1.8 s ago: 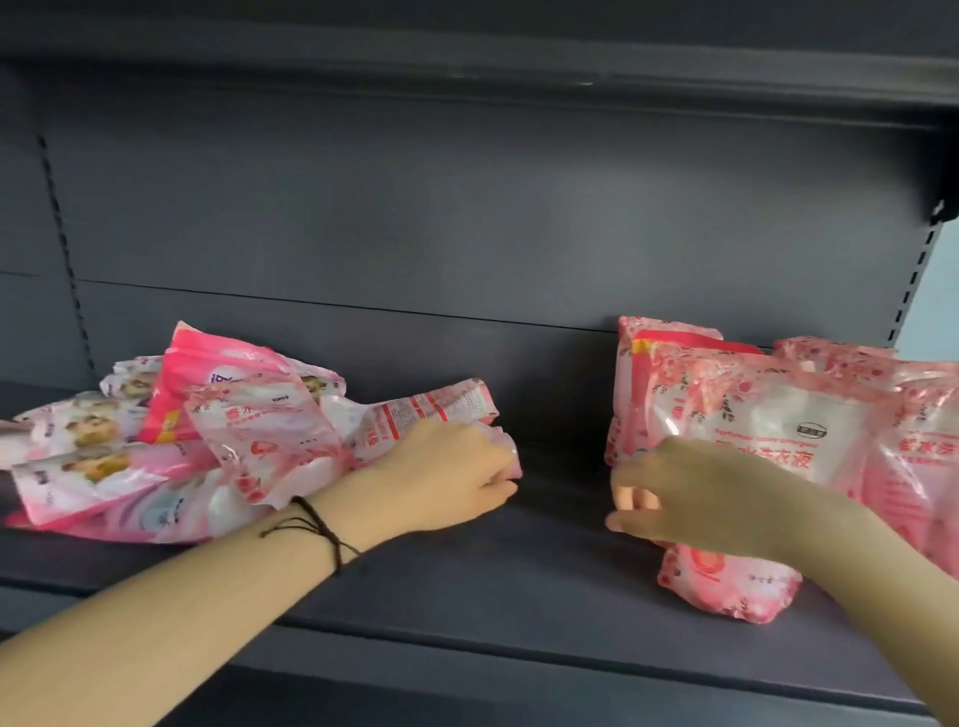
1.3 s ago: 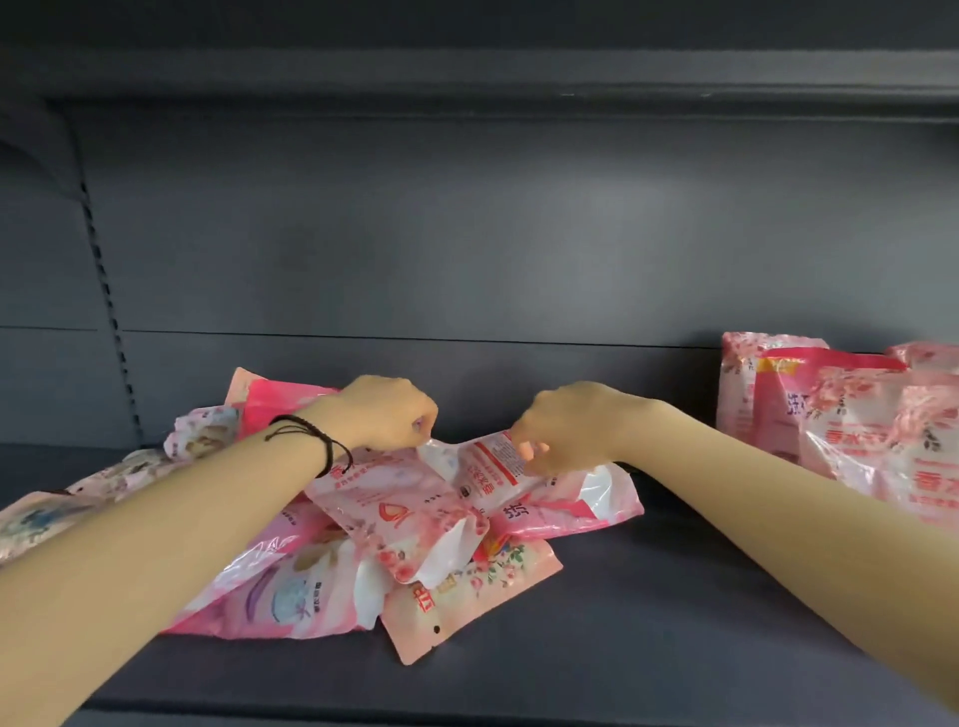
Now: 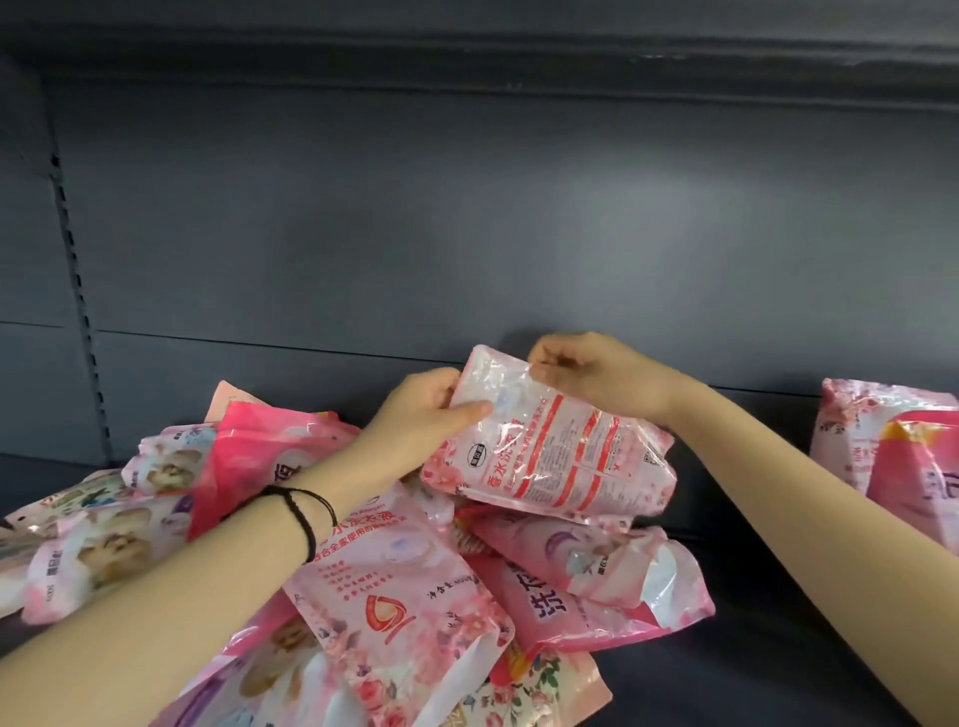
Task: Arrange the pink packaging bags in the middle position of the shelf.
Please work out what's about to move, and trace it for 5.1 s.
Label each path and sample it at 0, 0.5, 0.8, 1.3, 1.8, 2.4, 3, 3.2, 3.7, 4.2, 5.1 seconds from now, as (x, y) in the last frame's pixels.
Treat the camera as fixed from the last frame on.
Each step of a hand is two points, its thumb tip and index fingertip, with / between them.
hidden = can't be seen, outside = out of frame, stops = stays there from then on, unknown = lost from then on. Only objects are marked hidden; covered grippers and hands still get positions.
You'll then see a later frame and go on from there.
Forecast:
pale pink floral detergent pouch: (551, 447) (541, 436) (556, 434) (541, 444) (839, 551) outside (913, 658) (836, 573) (750, 486) (713, 470) (737, 433)
left hand: (490, 408)/(488, 404) (532, 349)/(529, 352) (533, 326)/(534, 363) (515, 382)/(505, 374) (885, 454)/(853, 445) outside outside/(783, 627) (844, 699)/(736, 572) (686, 565)/(662, 523) (677, 498)/(656, 523) (471, 491)/(449, 488)
right hand: (530, 370)/(534, 386) (541, 450)/(565, 391) (598, 391)/(599, 431) (601, 363)/(580, 375) outside/(926, 567) outside outside (820, 682)/(926, 549) (732, 508)/(759, 487) (715, 525)/(734, 453) (584, 512)/(590, 501)

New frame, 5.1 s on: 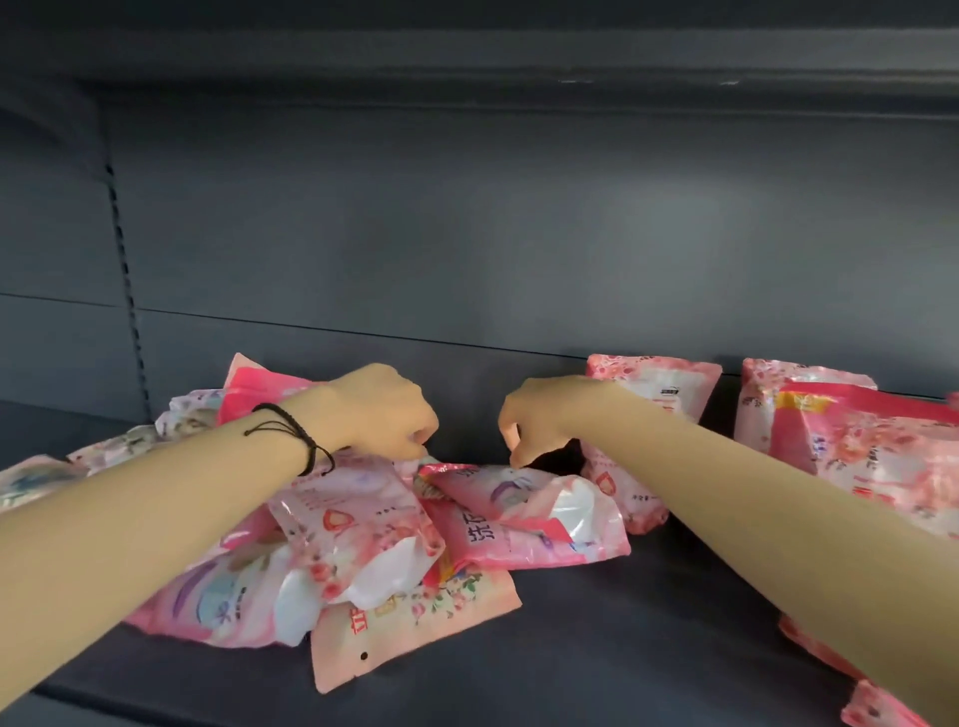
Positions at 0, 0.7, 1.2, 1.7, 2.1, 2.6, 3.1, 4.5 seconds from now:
bright pink detergent pouch: (520, 501) (520, 501) (501, 473) (496, 445) (589, 411) (683, 502) (672, 496) (677, 482)
left hand: (423, 441)/(407, 439) (439, 447)/(443, 464) (451, 388)/(451, 396) (452, 349)/(455, 360) (539, 314)/(549, 320) (642, 435)/(647, 433) (639, 508)/(631, 463) (444, 476)/(431, 465)
right hand: (513, 460)/(525, 454) (487, 425)/(491, 432) (493, 385)/(496, 403) (531, 377)/(524, 381) (672, 346)/(652, 353) (769, 460)/(748, 488) (671, 536)/(705, 512) (485, 498)/(490, 485)

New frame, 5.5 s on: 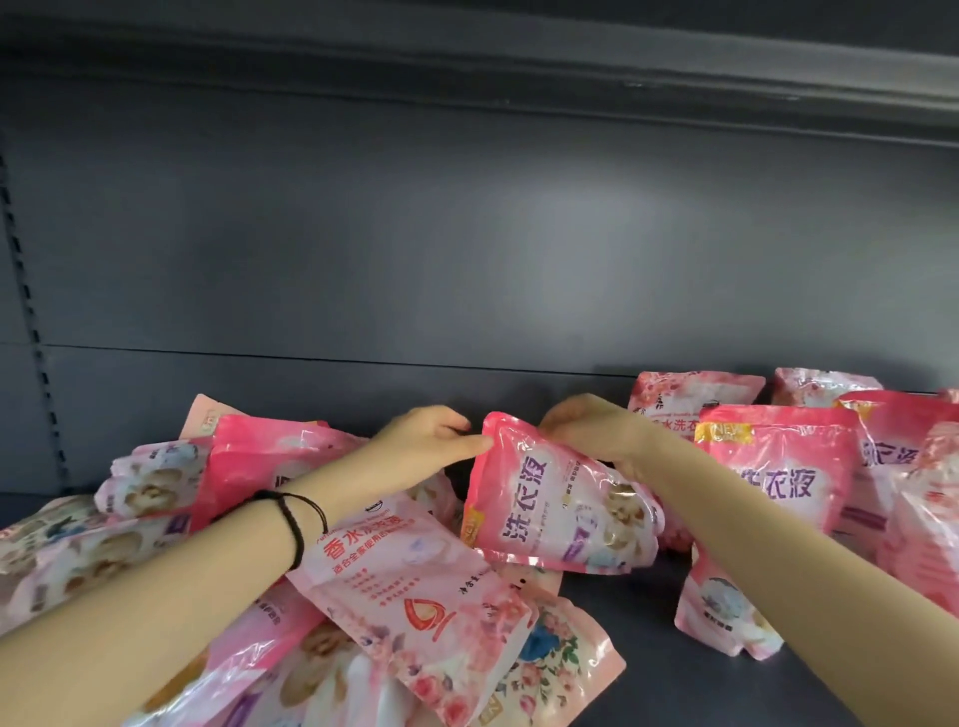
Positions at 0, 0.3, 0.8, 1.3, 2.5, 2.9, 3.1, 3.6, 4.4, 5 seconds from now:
bright pink detergent pouch: (557, 502) (541, 458) (509, 438) (675, 494) (789, 542) (739, 513) (744, 509) (751, 499) stops
pale pink floral detergent pouch: (417, 600) (417, 600) (417, 600) (417, 600) (417, 600) (417, 600) (417, 600) (417, 600) (417, 600) (411, 580)
left hand: (496, 437)/(481, 426) (484, 401)/(486, 409) (504, 320)/(502, 329) (676, 370)/(671, 380) (843, 692)/(812, 531) (782, 637)/(765, 500) (746, 621)/(764, 516) (568, 594)/(526, 591) (296, 502)/(243, 509) (334, 483)/(321, 485)
right hand: (546, 441)/(533, 451) (566, 395)/(555, 411) (543, 353)/(533, 344) (772, 378)/(764, 366) (816, 660)/(874, 544) (779, 621)/(775, 504) (812, 597)/(780, 543) (748, 552)/(722, 526) (389, 495)/(387, 479) (381, 463)/(391, 454)

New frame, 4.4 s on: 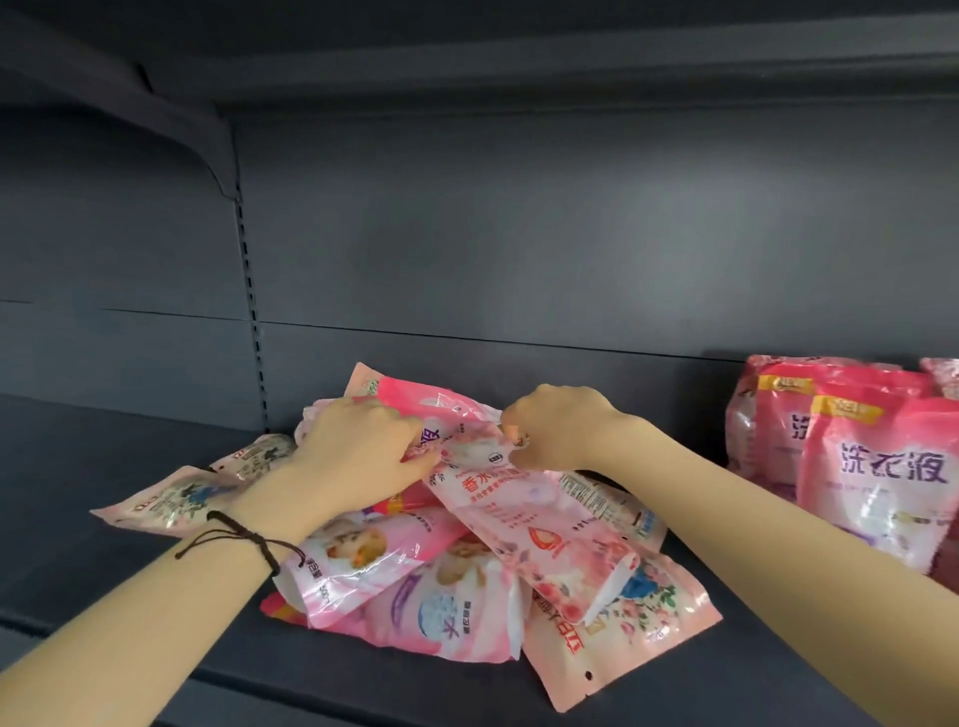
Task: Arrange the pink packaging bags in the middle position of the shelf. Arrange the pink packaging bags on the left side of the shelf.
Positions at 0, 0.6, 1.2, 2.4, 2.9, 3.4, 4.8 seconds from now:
pale pink floral detergent pouch: (532, 525) (531, 518) (558, 490) (947, 556) stops
bright pink detergent pouch: (435, 420) (435, 420) (435, 420) (435, 420) (435, 420) (435, 420) (468, 444)
left hand: (444, 443)/(405, 446) (467, 436)/(458, 436) (524, 422)/(541, 434) (944, 620)/(873, 536) (849, 597)/(789, 581) (523, 503)/(477, 481) (409, 405)/(396, 424)
right hand: (512, 448)/(509, 436) (503, 424)/(510, 418) (604, 374)/(588, 400) outside outside (682, 516)/(677, 479) (422, 387)/(428, 400)

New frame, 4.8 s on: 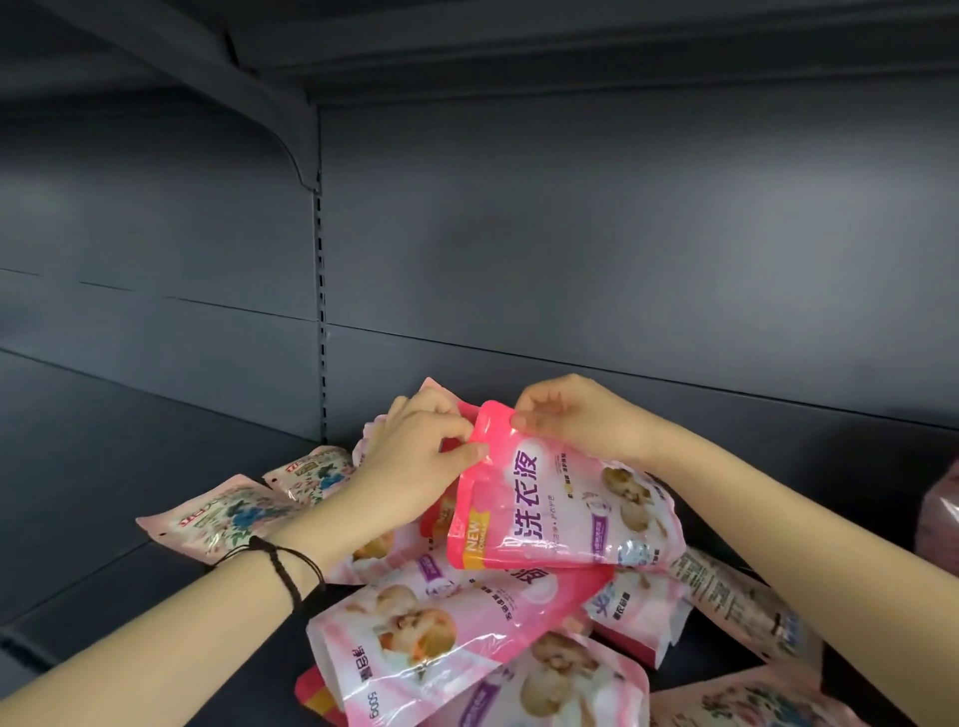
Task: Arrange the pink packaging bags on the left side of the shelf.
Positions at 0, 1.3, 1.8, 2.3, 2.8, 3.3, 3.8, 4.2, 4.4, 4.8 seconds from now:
bright pink detergent pouch: (557, 498) (715, 487) outside outside outside outside stops
small peach floral pouch: (746, 607) (746, 607) (746, 607) (746, 607) (746, 607) (746, 607) (746, 607) (746, 607) (781, 631) (789, 627)
left hand: (489, 441)/(473, 465) (661, 461)/(571, 334) outside unknown
right hand: (507, 420)/(512, 437) (873, 471)/(819, 469) outside unknown

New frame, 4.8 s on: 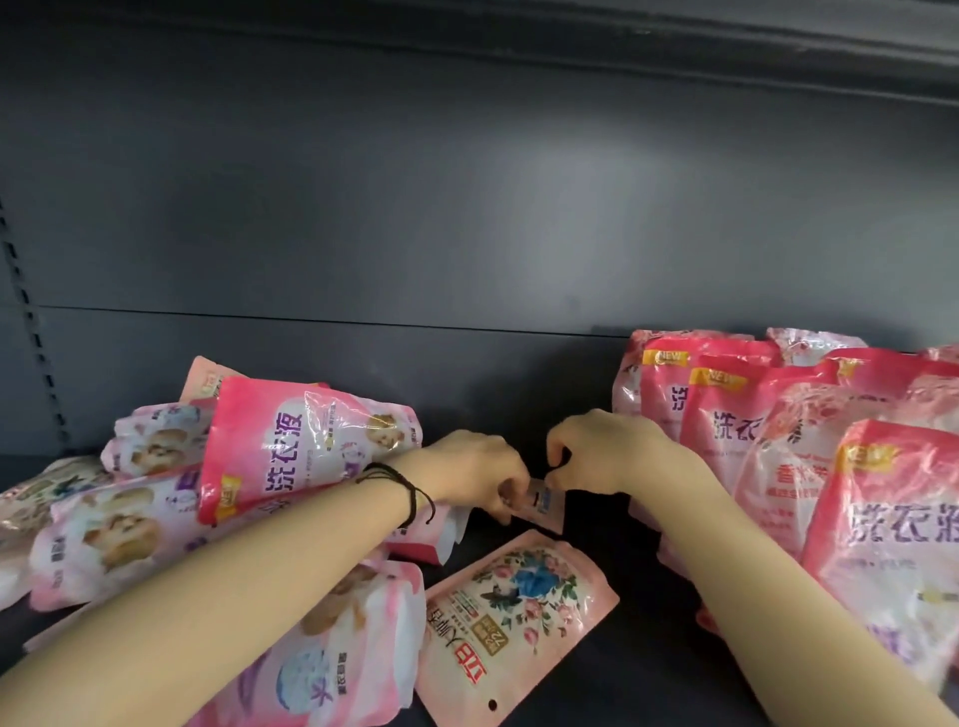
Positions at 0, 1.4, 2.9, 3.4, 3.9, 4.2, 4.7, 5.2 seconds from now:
small peach floral pouch: (536, 502) (547, 402) outside outside outside outside hidden hidden
left hand: (511, 516)/(516, 502) (499, 303)/(509, 310) outside outside outside (525, 719)/(491, 672) (380, 477)/(349, 478) (268, 391)/(259, 372)
right hand: (545, 476)/(550, 463) (609, 389)/(591, 388) outside outside outside (662, 703)/(639, 660) (482, 479)/(486, 457) (368, 405)/(368, 391)

